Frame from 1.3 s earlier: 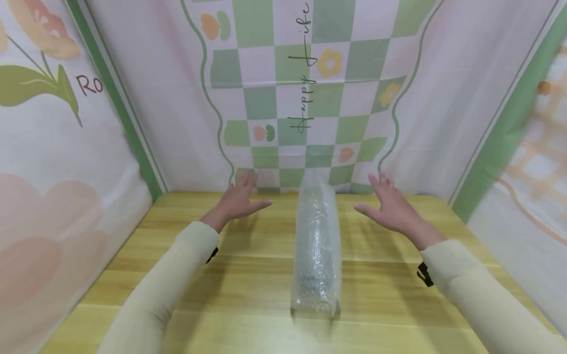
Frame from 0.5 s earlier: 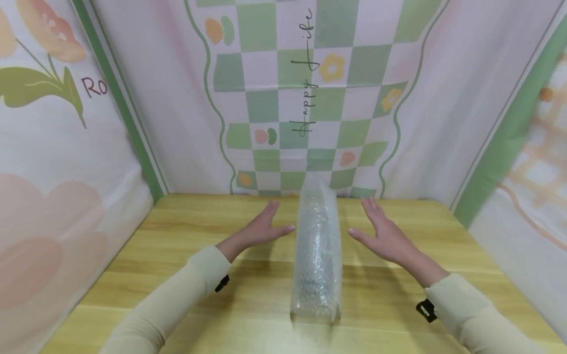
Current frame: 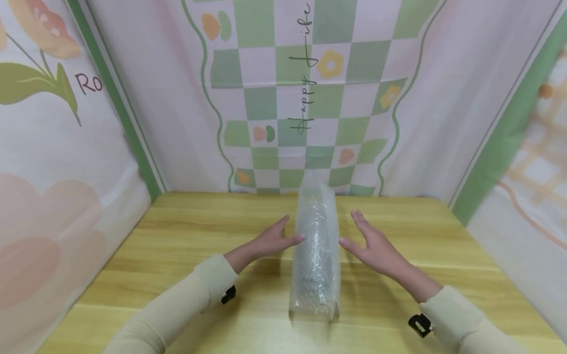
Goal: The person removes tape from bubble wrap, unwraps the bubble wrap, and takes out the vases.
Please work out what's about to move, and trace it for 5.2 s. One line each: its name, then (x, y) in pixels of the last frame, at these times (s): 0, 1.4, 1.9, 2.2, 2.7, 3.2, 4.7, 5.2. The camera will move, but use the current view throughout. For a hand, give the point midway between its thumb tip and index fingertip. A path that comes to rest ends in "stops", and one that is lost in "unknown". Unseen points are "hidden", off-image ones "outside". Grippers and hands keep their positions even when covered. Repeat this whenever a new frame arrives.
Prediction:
left hand: (308, 225) (323, 228) (323, 230) (323, 230) (323, 231) (321, 232) stops
right hand: (360, 225) (344, 241) stops

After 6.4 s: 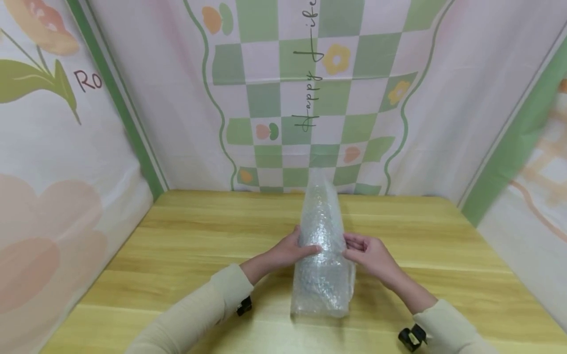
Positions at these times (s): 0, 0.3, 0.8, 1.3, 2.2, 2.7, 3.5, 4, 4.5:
right hand: (354, 243) (355, 243) (357, 244) (356, 237) (347, 224) stops

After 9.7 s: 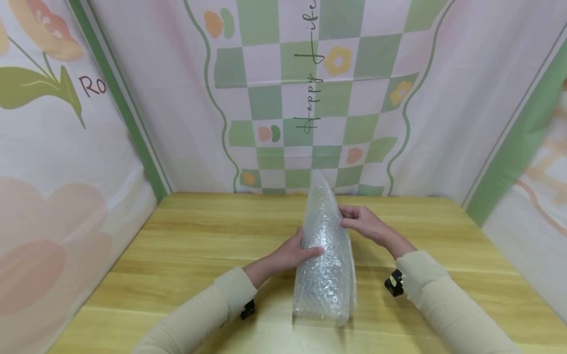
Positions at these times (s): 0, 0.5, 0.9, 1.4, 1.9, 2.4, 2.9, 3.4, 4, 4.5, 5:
right hand: (349, 215) (349, 214) (347, 207) (342, 202) (341, 204) (344, 204) stops

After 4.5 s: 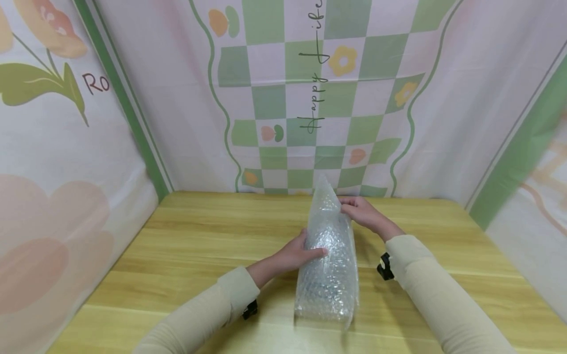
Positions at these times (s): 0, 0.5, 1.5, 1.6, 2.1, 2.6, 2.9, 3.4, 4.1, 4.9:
clear bubble wrap sheet: (328, 253) (327, 253) (333, 253) (335, 253) (340, 255) (343, 256) stops
right hand: (348, 204) (349, 205) (369, 210) (371, 211) (382, 219) (387, 226) (387, 232) (387, 233) (378, 248) (382, 261)

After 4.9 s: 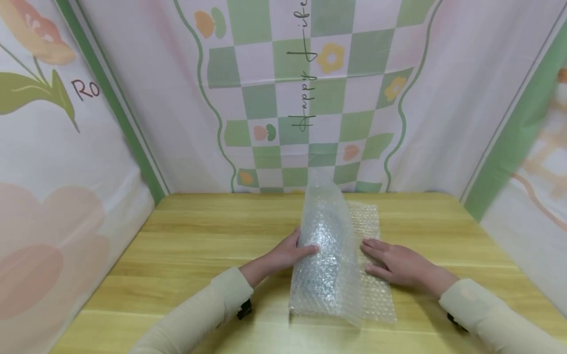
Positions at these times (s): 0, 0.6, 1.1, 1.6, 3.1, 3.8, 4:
left hand: (324, 233) (324, 233) (325, 234) (322, 229) (336, 229) (329, 228) (325, 227)

